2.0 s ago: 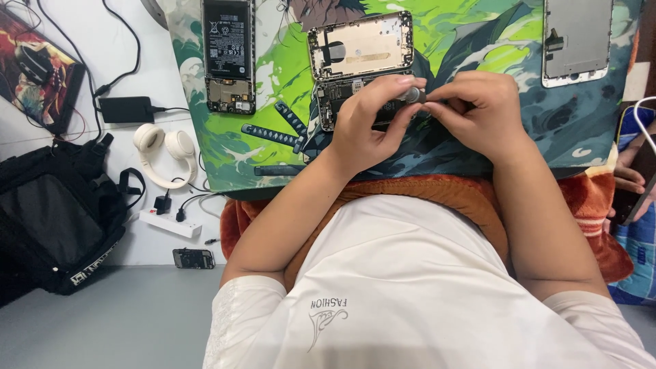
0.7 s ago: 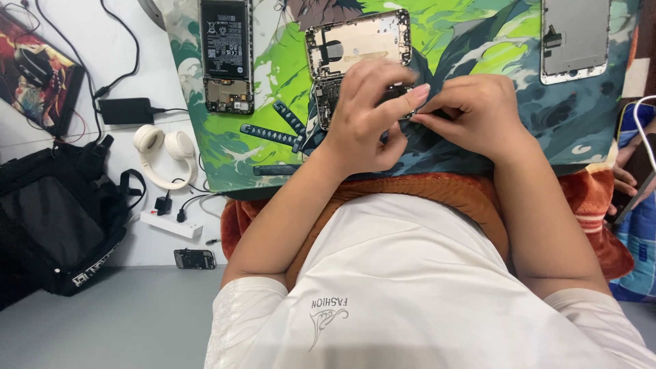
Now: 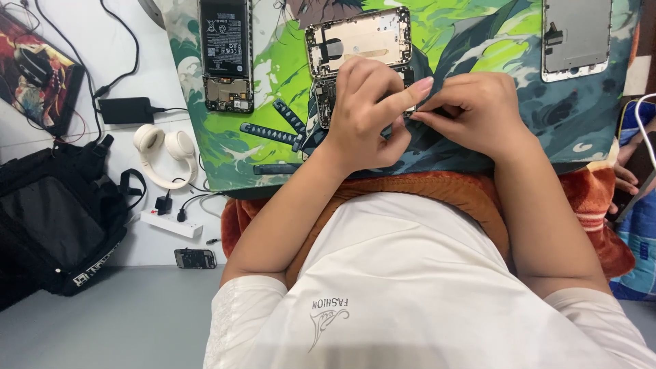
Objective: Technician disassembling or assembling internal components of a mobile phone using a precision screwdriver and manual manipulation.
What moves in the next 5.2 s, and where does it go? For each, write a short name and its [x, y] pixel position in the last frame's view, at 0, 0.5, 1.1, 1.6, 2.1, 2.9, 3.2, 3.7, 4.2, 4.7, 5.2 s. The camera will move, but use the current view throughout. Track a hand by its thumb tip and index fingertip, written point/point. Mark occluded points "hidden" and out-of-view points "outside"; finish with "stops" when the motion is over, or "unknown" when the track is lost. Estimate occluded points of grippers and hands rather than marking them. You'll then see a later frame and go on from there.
silver precision screwdriver: hidden hidden [405, 76] [408, 89] [402, 86] [395, 91] [396, 88] [328, 66] [292, 55] [312, 22] [343, 20]
left hand: [394, 111]/[428, 86] [411, 103]/[434, 78] [411, 90]/[404, 61] [422, 101]/[414, 71] [414, 97]/[404, 67] [403, 107]/[395, 80] [402, 102]/[395, 74] [339, 74]/[294, 47] [297, 64]/[246, 42] [317, 25]/[286, 1] [362, 38]/[335, 3]
right hand: [411, 108]/[425, 114] [413, 107]/[426, 113] [414, 110]/[426, 112] [420, 101]/[420, 100] [422, 95]/[421, 96] [416, 100]/[426, 100] [414, 99]/[427, 102] [403, 82]/[407, 83] [347, 49]/[358, 45] outside/[415, 6] outside/[411, 21]

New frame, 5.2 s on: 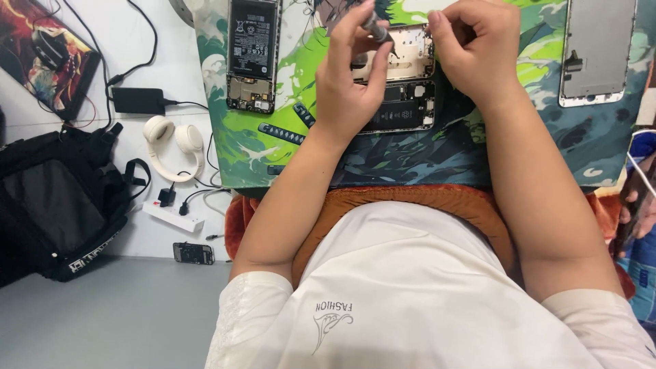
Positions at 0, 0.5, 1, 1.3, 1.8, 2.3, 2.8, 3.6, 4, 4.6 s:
silver precision screwdriver: [376, 30] [363, 24] [362, 21] [363, 22] [364, 25] [364, 24] [371, 45] [396, 64] [402, 66] hidden
left hand: [391, 48]/[372, 13] [374, 37]/[343, 2] [368, 34]/outside [370, 35]/outside [374, 40]/[339, 5] [373, 39]/[338, 5] [386, 61]/[359, 25] [403, 76]/[401, 45] [401, 77]/[409, 55] [401, 68]/[415, 59]
right hand: [431, 11]/[439, 36] [409, 37]/[412, 40] [398, 50]/[406, 52] [398, 48]/[404, 54] [400, 47]/[405, 52] [397, 47]/[406, 51] [436, 49]/[448, 53] [428, 76]/[446, 62] stops

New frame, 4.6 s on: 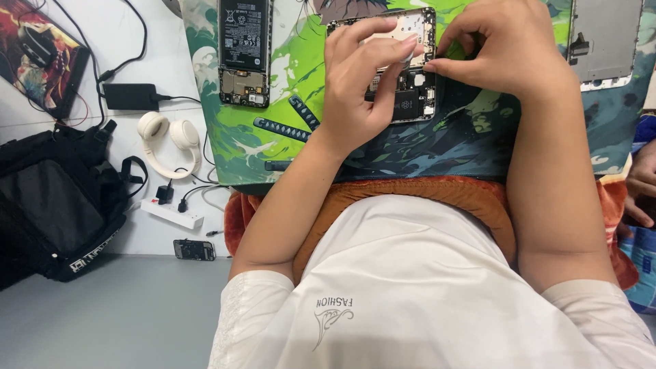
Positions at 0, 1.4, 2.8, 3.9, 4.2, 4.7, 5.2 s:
silver precision screwdriver: hidden hidden [382, 21] [354, 18] [357, 18] [365, 21] [364, 20]
left hand: [399, 59]/[413, 48] [407, 61]/[423, 60] [394, 42]/[375, 4] [372, 28]/[319, 1] [376, 26]/outside [383, 35]/outside [383, 37]/outside
right hand: [426, 62]/[445, 51] [427, 61]/[445, 52] [420, 44]/[425, 47] [400, 40]/[402, 45] [398, 36]/[404, 42] [402, 45]/[400, 50] [402, 47]/[400, 53]

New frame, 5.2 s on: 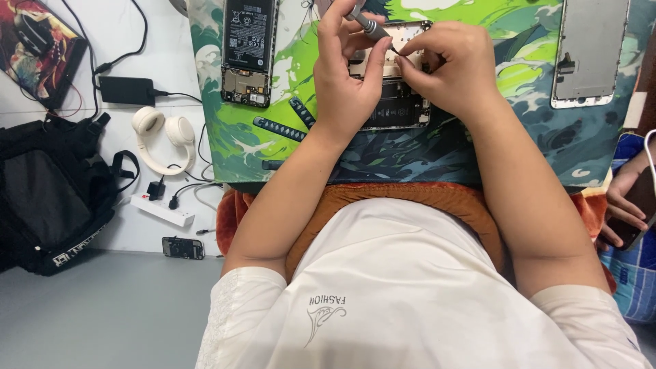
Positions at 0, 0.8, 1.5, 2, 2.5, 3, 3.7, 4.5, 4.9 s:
silver precision screwdriver: [369, 26] [367, 28] [365, 41] [404, 57] [407, 57] [401, 55] [403, 55] [412, 74] [413, 73]
left hand: [386, 44]/[357, 5] [383, 44]/[350, 5] [381, 56]/[361, 14] [416, 74]/[407, 28] [420, 75]/[415, 31] [410, 75]/[397, 33] [412, 74]/[401, 34] [419, 88]/[422, 59] [420, 86]/[423, 57]
right hand: [403, 54]/[401, 60] [430, 44]/[435, 36] [431, 72]/[455, 62] [427, 73]/[455, 63] [425, 71]/[454, 63] [412, 86]/[418, 80] [412, 80]/[419, 86] [434, 78]/[446, 69] [435, 80]/[444, 67]

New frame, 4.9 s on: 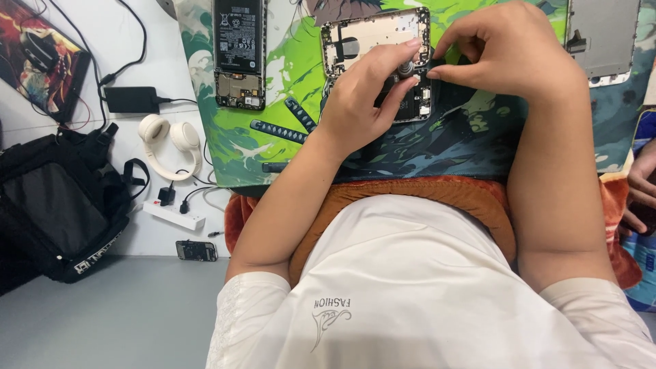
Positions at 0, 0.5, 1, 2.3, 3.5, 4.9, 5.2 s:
silver precision screwdriver: [406, 68] [404, 66] [402, 66] [407, 67] [395, 57] [406, 69] [408, 69]
left hand: [415, 81]/[415, 51] [412, 81]/[412, 49] [412, 81]/[401, 51] [417, 80]/[415, 48] [408, 72]/[393, 36] [415, 82]/[416, 54] [416, 81]/[418, 53]
right hand: [434, 71]/[442, 57] [429, 71]/[443, 59] [407, 86]/[417, 86] [434, 71]/[447, 63] [417, 84]/[413, 74] [437, 68]/[447, 62] [434, 72]/[447, 63]

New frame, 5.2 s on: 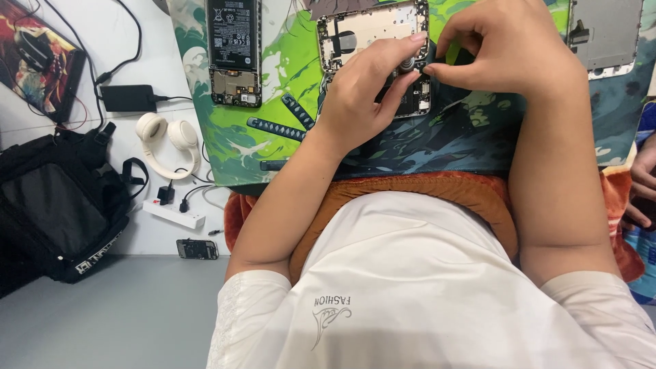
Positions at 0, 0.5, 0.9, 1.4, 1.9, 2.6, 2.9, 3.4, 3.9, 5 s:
silver precision screwdriver: [407, 63] hidden hidden hidden hidden [360, 21] [362, 20] [358, 18] stops
left hand: [415, 75]/[417, 45] [420, 83]/[435, 67] [437, 95]/[430, 86] [429, 76]/[430, 83] [418, 71]/[429, 75] [375, 37]/outside [380, 37]/outside [380, 35]/outside [378, 33]/outside [378, 36]/[338, 2]
right hand: [434, 66]/[447, 55] [437, 63]/[445, 56] [432, 68]/[443, 57] [427, 69]/[444, 55] [427, 63]/[445, 61] [417, 48]/[433, 50] [390, 49]/[398, 41] [389, 40]/[394, 48] stops

